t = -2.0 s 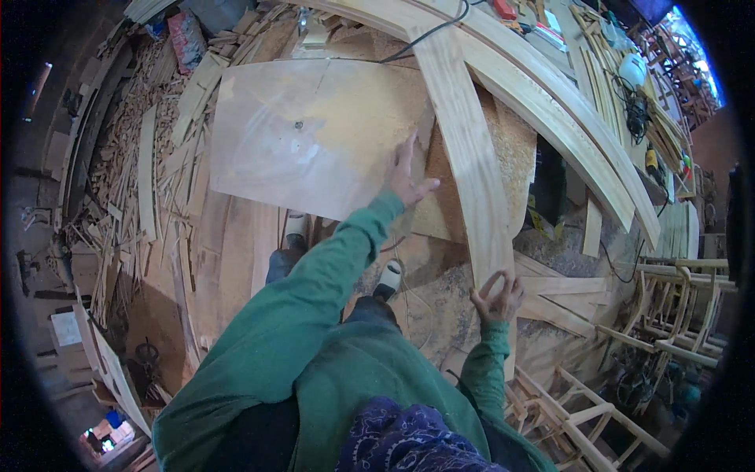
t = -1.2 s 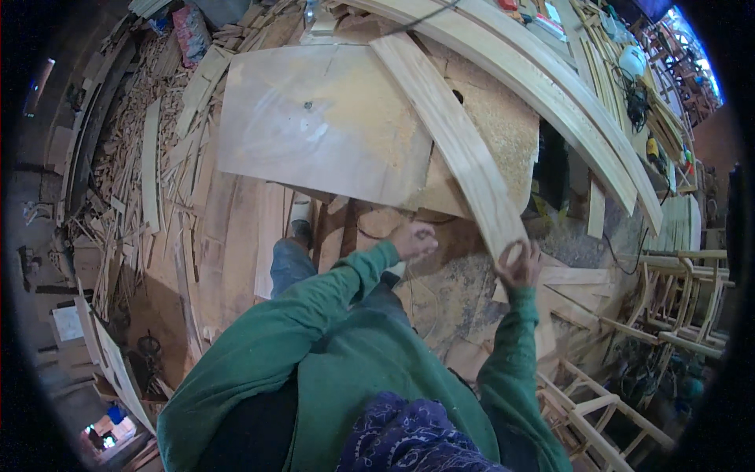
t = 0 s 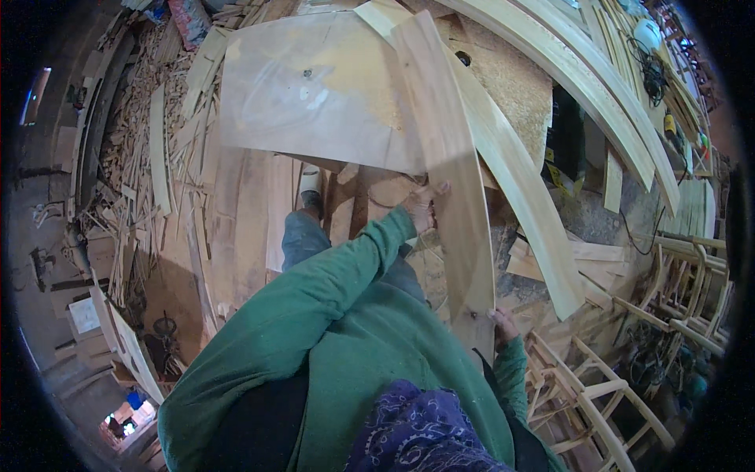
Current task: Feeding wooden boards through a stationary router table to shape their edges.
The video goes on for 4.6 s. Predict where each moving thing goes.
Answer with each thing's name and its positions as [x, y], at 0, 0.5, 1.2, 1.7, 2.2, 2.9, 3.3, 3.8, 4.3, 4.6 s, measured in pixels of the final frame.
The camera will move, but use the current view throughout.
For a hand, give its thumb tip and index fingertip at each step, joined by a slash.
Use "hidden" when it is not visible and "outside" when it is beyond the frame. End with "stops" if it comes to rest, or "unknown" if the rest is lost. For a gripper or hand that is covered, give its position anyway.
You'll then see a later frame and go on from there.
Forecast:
pale wooden board with pinkish grain: [459, 189] [465, 154] [424, 138] [391, 170] [338, 156] [408, 211] [410, 211] [401, 197] [398, 193] [398, 191]
left hand: [444, 182]/[451, 188] [452, 202]/[456, 194] [366, 96]/[419, 93] [339, 106]/[337, 107] [302, 152]/[331, 140] [357, 170]/[364, 167] [326, 150]/[303, 129] [340, 126]/[318, 103] stops
right hand: [486, 310]/[477, 303] [481, 283]/[479, 281] [475, 193]/[467, 213] [405, 214]/[443, 174] [465, 267]/[469, 252] [471, 291]/[481, 265] [472, 301]/[482, 266] [461, 296]/[475, 256] [458, 290]/[472, 252] [457, 291]/[470, 253]

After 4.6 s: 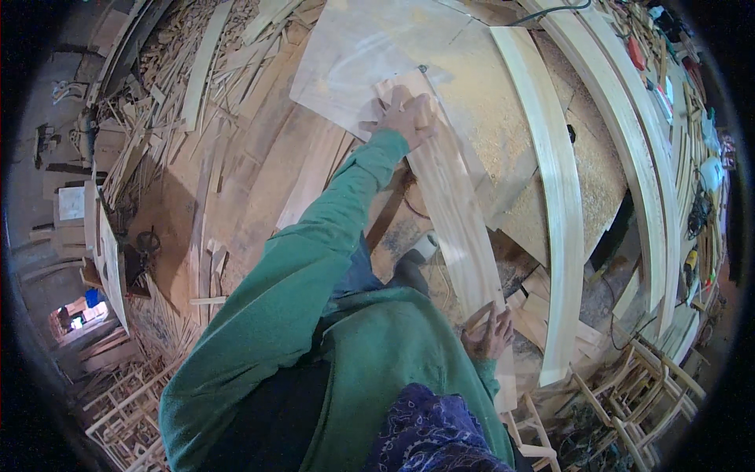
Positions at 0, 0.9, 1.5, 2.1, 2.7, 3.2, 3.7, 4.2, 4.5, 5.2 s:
pale wooden board with pinkish grain: [461, 228] [459, 214] [444, 172] [433, 144] [412, 101] [404, 86] [407, 93] [394, 70] [384, 57] [380, 57]
left hand: [433, 135]/[424, 99] [432, 121]/[417, 77] [416, 90]/[390, 46] [403, 70]/[381, 31] [378, 36]/[360, 7] [422, 92]/[385, 54] [415, 81]/[380, 44] [395, 47]/[364, 16] [386, 33]/[356, 9] [409, 79]/[371, 41]
right hand: [468, 332]/[495, 305] [469, 318]/[494, 289] [458, 281]/[484, 247] [437, 222]/[462, 192] [418, 166]/[440, 134] [400, 125]/[420, 92] [449, 229]/[463, 199] [425, 184]/[440, 151] [413, 150]/[425, 119] [412, 155]/[423, 126]

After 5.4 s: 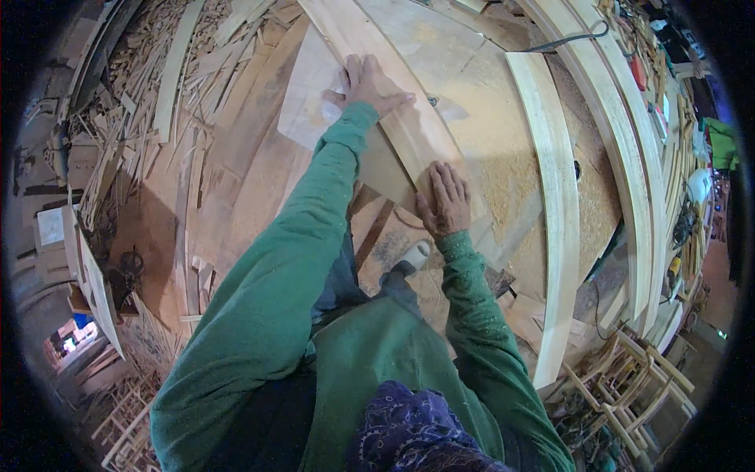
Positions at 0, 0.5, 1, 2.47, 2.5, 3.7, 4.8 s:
pale wooden board with pinkish grain: [377, 78] [359, 52] [339, 37] [357, 107] [362, 108] [469, 293] [458, 271]
left hand: [410, 102]/[365, 56] [381, 65]/[346, 34] [338, 27]/[305, 14] [375, 123]/[416, 97] [381, 125]/[424, 101] [478, 318]/[484, 294] [438, 184]/[422, 131]
right hand: [422, 198]/[435, 168] [398, 153]/[408, 123] [373, 110]/[381, 83] [438, 304]/[452, 281] [437, 306]/[453, 282] [491, 371]/[515, 356] [460, 357]/[496, 342]

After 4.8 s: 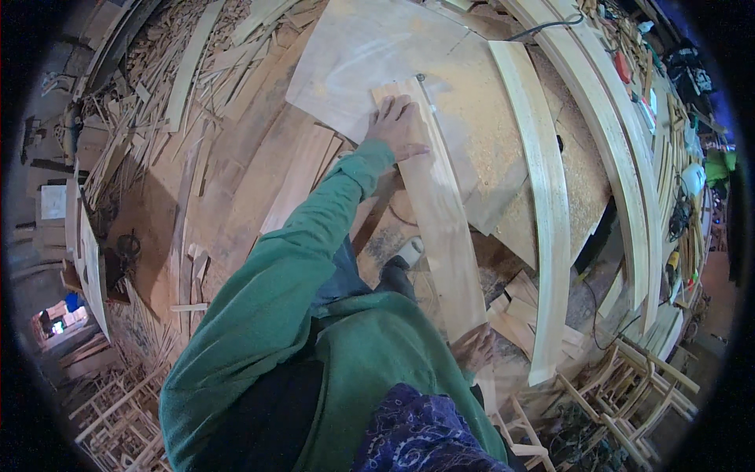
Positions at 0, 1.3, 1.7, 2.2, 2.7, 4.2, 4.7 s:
pale wooden board with pinkish grain: [447, 242] [449, 222] [440, 190] [432, 162] [426, 150] [415, 120] [399, 93]
left hand: [426, 151]/[412, 105] [425, 134]/[407, 87] [414, 107]/[395, 64] [399, 81]/[384, 44] [396, 78]/[382, 42] [415, 102]/[372, 59] [397, 78]/[358, 41]
right hand: [451, 345]/[489, 328] [455, 330]/[489, 311] [453, 309]/[492, 284] [435, 254]/[475, 228] [425, 217]/[452, 191] [440, 230]/[466, 200] [427, 200]/[450, 172]

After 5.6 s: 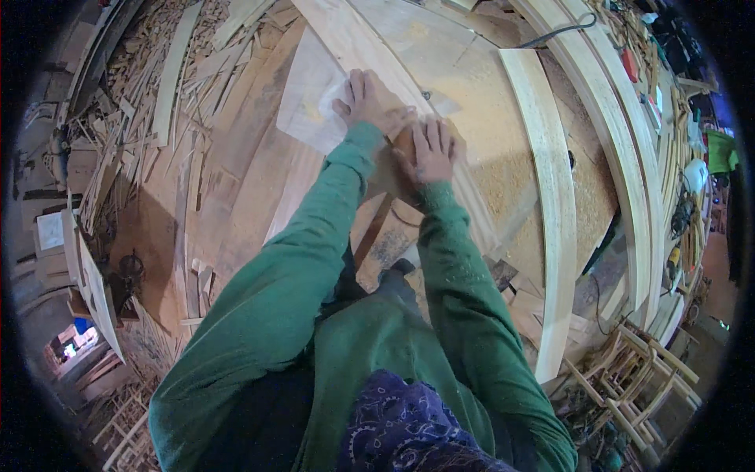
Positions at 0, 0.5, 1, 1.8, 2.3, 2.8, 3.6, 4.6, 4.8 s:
pale wooden board with pinkish grain: [390, 94] [391, 102] [363, 64] [337, 38] [328, 26] [307, 33] [522, 174] [493, 382] [498, 373]
left hand: [410, 112]/[363, 71] [402, 106]/[356, 66] [381, 76]/[339, 42] [318, 13]/[309, 18] [299, 3]/[305, 6] [271, 11]/[285, 8] [558, 131]/[608, 121] [470, 338]/[468, 328] [456, 299]/[448, 296]
right hand: [403, 154]/[421, 121] [438, 227]/[449, 199] [417, 184]/[426, 155] [377, 121]/[385, 94] [360, 95]/[368, 71] [366, 121]/[380, 87] [483, 319]/[546, 305] [444, 380]/[443, 385] [447, 367]/[447, 366]

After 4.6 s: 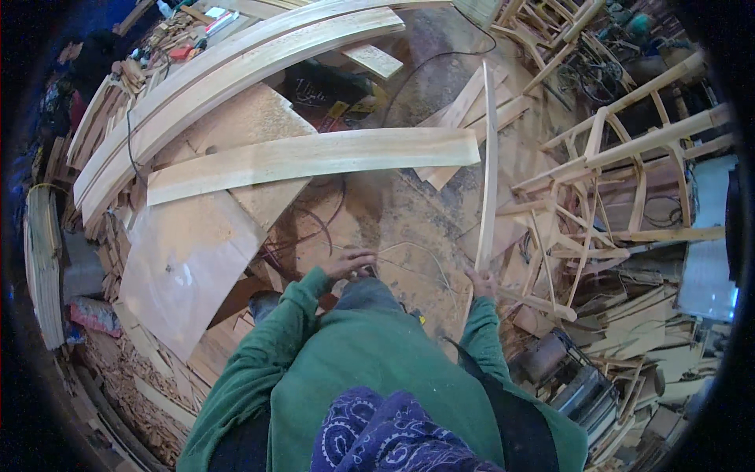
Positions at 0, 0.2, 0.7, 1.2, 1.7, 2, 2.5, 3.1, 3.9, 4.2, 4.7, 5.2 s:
pale yellowish wooden board: [313, 155] [313, 155] [313, 155] [316, 159] [297, 155] [312, 170] [329, 145] [312, 177] [299, 234] [279, 261] [266, 270] [271, 251]
left hand: [369, 259]/[373, 253] [341, 261]/[347, 265] [324, 271]/[330, 269] [319, 279]/[327, 280] [287, 252]/[282, 215] [243, 347]/[235, 288] [198, 413]/[172, 329] [294, 320]/[314, 259] [245, 253]/[250, 242] [264, 275]/[266, 263] [170, 285]/[171, 280] [159, 286]/[158, 287]
right hand: [464, 270]/[480, 267] [467, 256]/[470, 253] [420, 172]/[433, 140] [346, 168]/[339, 144] [363, 167]/[337, 139] [374, 195]/[346, 167] [366, 159]/[363, 142] [348, 156]/[359, 160] [340, 209]/[342, 189] [359, 263]/[321, 217] [290, 274]/[262, 267] [289, 263]/[244, 252]

